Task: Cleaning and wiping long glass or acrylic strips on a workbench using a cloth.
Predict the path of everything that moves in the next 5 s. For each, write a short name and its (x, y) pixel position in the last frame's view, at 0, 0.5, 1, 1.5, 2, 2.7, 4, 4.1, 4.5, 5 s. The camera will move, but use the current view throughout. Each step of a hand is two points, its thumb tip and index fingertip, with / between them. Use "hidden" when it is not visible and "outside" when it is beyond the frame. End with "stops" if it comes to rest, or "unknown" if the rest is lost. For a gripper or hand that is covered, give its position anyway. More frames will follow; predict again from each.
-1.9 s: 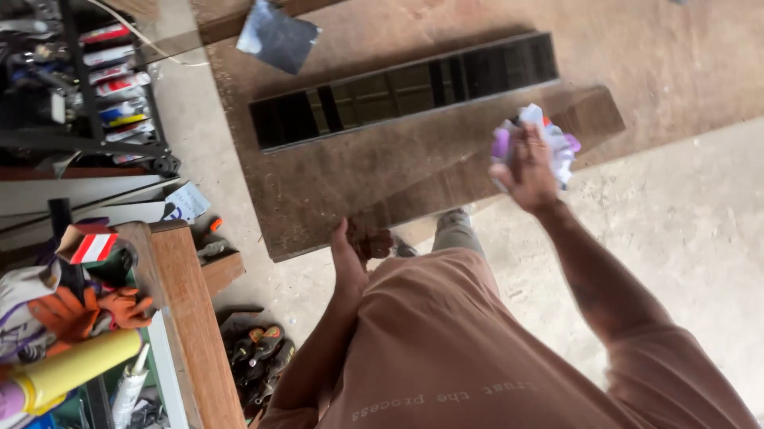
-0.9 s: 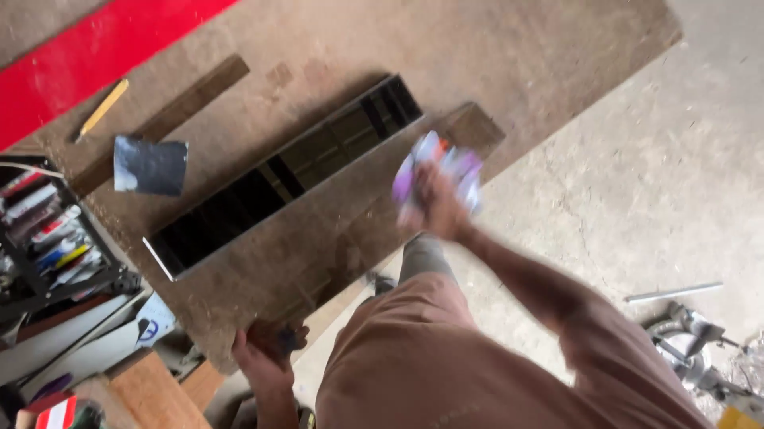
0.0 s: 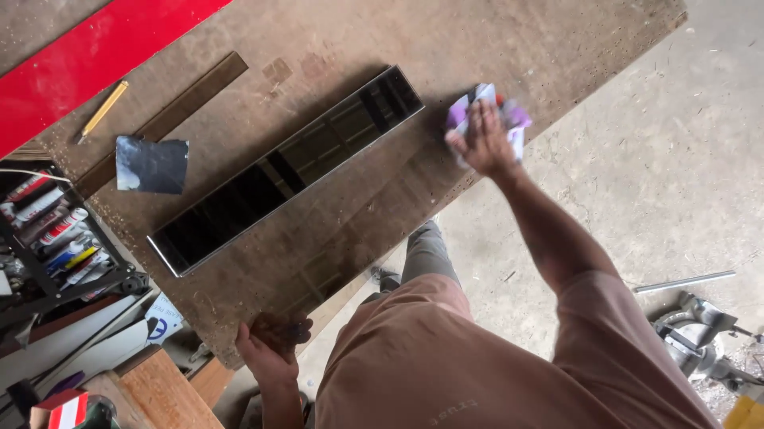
white and purple cloth: (487, 124) (341, 263) (369, 227) (357, 218) (378, 216) (327, 281) (424, 167) (381, 224) (438, 161) (442, 146)
long tinted glass strip: (388, 223) (382, 212) (379, 216) (366, 225) (393, 216) (392, 227) (395, 197) (395, 193) (397, 197) (397, 187)
left hand: (241, 320)/(282, 316) (238, 311)/(275, 296) (210, 342)/(260, 317) (274, 348)/(296, 318) (280, 313)/(309, 287) (248, 303)/(291, 262) (262, 280)/(303, 266) (257, 277)/(297, 264) (255, 282)/(289, 268) (252, 271)/(292, 260)
right hand: (443, 147)/(454, 116) (346, 344)/(310, 299) (383, 233)/(356, 240) (374, 220)/(351, 224) (394, 217)/(374, 213) (336, 315)/(293, 297) (417, 180)/(409, 158) (387, 241)/(366, 209) (440, 176)/(440, 149) (430, 170)/(435, 132)

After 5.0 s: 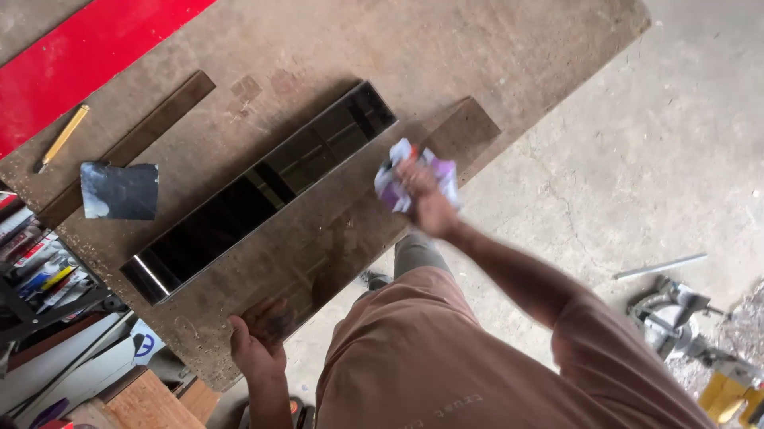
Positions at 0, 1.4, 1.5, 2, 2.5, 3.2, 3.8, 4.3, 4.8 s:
white and purple cloth: (415, 178) (353, 329) (404, 275) (476, 252) (552, 220) (525, 179) (205, 49) (67, 77) (225, 64)
long tinted glass strip: (372, 223) (348, 245) (343, 253) (401, 269) (479, 241) (418, 219) (121, 56) (13, 54) outside
left hand: (227, 320)/(269, 303) (230, 312)/(262, 299) (219, 313)/(251, 300) (302, 383)/(314, 336) (466, 410)/(445, 352) (288, 405)/(293, 366) (20, 308)/(60, 222) (105, 283)/(81, 234) (38, 164)/outside
right hand: (404, 201)/(407, 164) (381, 322)/(362, 300) (423, 268)/(409, 259) (508, 171)/(440, 221) (542, 171)/(506, 193) (506, 128)/(469, 138) outside outside outside/(190, 18)

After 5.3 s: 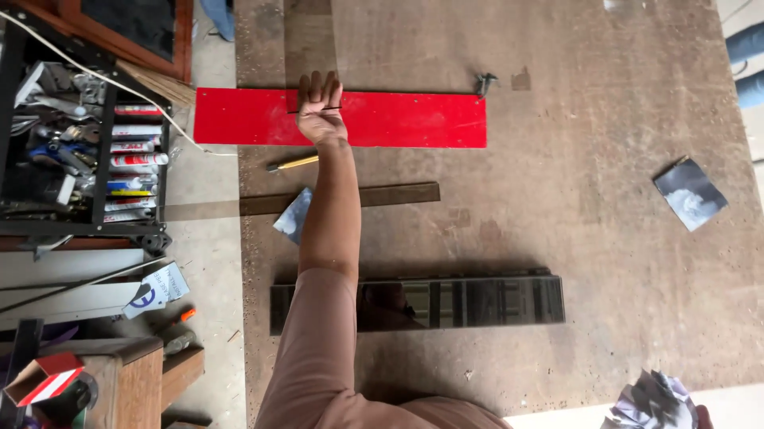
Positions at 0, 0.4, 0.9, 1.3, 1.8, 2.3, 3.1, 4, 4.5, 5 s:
white and purple cloth: (589, 335) (616, 402) (574, 329) (580, 328) (583, 338) (574, 328) (566, 344) (557, 344) (543, 338) (543, 347)
long tinted glass strip: (309, 24) (317, 89) (337, 127) stops
long tinted glass strip: (417, 304) (417, 304) (417, 304) (432, 300) (431, 295) (426, 288) (423, 301) (426, 304) (429, 302) (433, 312)
left hand: (314, 93)/(304, 77) (293, 125)/(294, 130) (280, 255)/(269, 243) (278, 315)/(259, 299) (297, 342)/(296, 337) (355, 371)/(345, 363) (455, 323)/(473, 287) (450, 325)/(471, 293) (276, 304)/(253, 303) (257, 312)/(252, 307)

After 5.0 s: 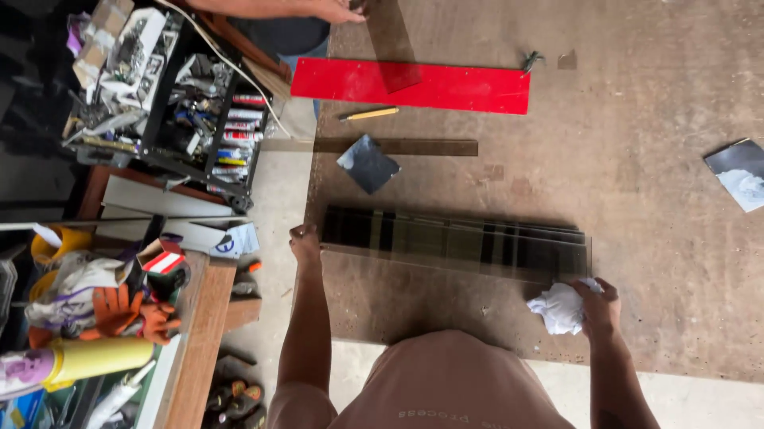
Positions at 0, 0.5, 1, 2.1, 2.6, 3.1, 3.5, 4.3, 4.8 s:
white and purple cloth: (561, 306) (563, 304) (569, 306) (745, 362) (528, 278) (496, 304) (514, 285) (624, 284) (632, 281)
long tinted glass strip: (454, 248) (454, 246) (452, 251) (595, 294) (598, 285) (592, 294) (598, 295) (598, 295) (588, 297)
left hand: (309, 226)/(306, 226) (299, 222)/(306, 221) (305, 227)/(319, 226) (459, 303)/(480, 272) (454, 260)/(483, 265) (441, 269)/(475, 276) (444, 263)/(469, 272) (468, 273)/(470, 283) (462, 273)/(474, 282)
right hand: (569, 281)/(587, 277) (576, 283)/(589, 277) (582, 285)/(600, 276) outside (521, 323)/(523, 297) (469, 356)/(475, 302) (481, 354)/(484, 279) (582, 296)/(614, 273) (610, 296)/(622, 276)

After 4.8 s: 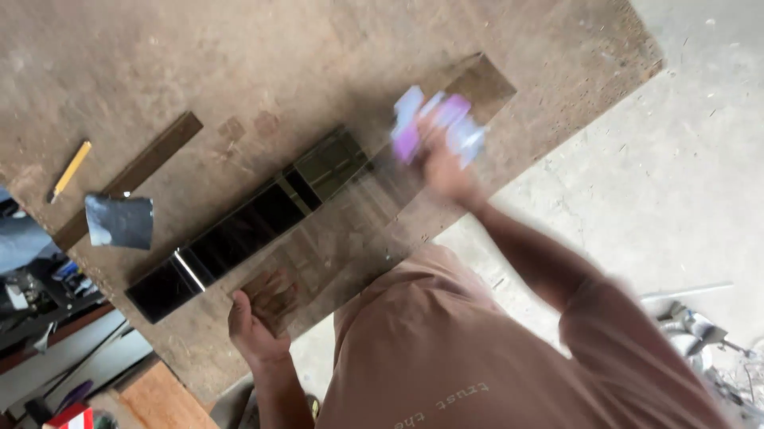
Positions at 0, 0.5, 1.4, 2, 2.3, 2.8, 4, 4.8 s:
white and purple cloth: (436, 126) (460, 117) (376, 182) (305, 239) (300, 322) (333, 279) (318, 284) (325, 271)
long tinted glass strip: (382, 197) (385, 198) (376, 201) (378, 197) (371, 217) (364, 233) (359, 199) (371, 170)
left hand: (235, 294)/(270, 277) (243, 300)/(273, 284) (236, 294)/(271, 277) (208, 307)/(264, 270) (237, 306)/(277, 280) (238, 301)/(287, 274) (238, 327)/(280, 289) (267, 282)/(297, 255)
right hand: (428, 154)/(425, 128) (439, 150)/(448, 118) (381, 188)/(382, 148) (283, 281)/(285, 244) (303, 369)/(280, 335) (327, 293)/(305, 287) (326, 306)/(290, 298) (339, 306)/(310, 284)

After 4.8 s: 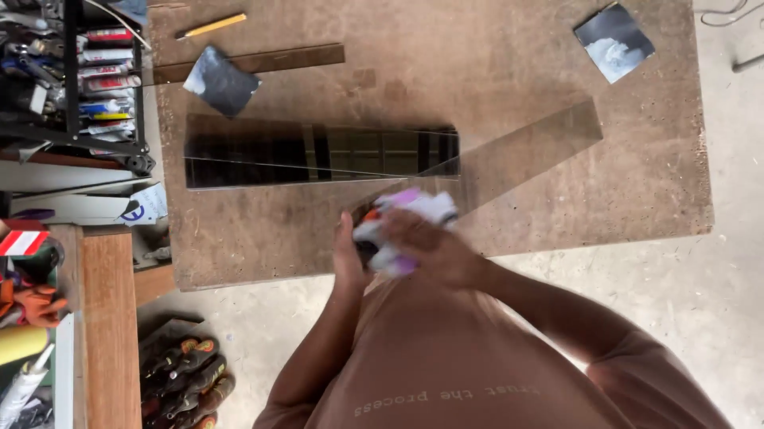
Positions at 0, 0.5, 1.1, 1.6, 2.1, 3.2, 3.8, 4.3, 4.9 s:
white and purple cloth: (405, 229) (413, 215) (524, 147) (574, 122) (523, 152) (453, 256) (510, 180) (546, 135) (493, 178)
long tinted glass strip: (480, 176) (480, 174) (478, 175) (473, 175) (473, 178) (480, 172) (482, 158) (537, 98) (534, 103)
left hand: (342, 212)/(369, 208) (332, 209)/(376, 206) (338, 208)/(374, 205) (331, 206)/(367, 207) (331, 208)/(366, 210) (352, 204)/(376, 198) (360, 167)/(373, 156) (414, 31)/(416, 47) (385, 45)/(377, 37)
right hand: (399, 263)/(383, 232) (406, 249)/(402, 208) (509, 156)/(508, 136) (545, 120)/(560, 97) (508, 152)/(522, 133) (466, 272)/(451, 259) (539, 154)/(506, 146) (566, 114)/(544, 109) (489, 162)/(487, 162)

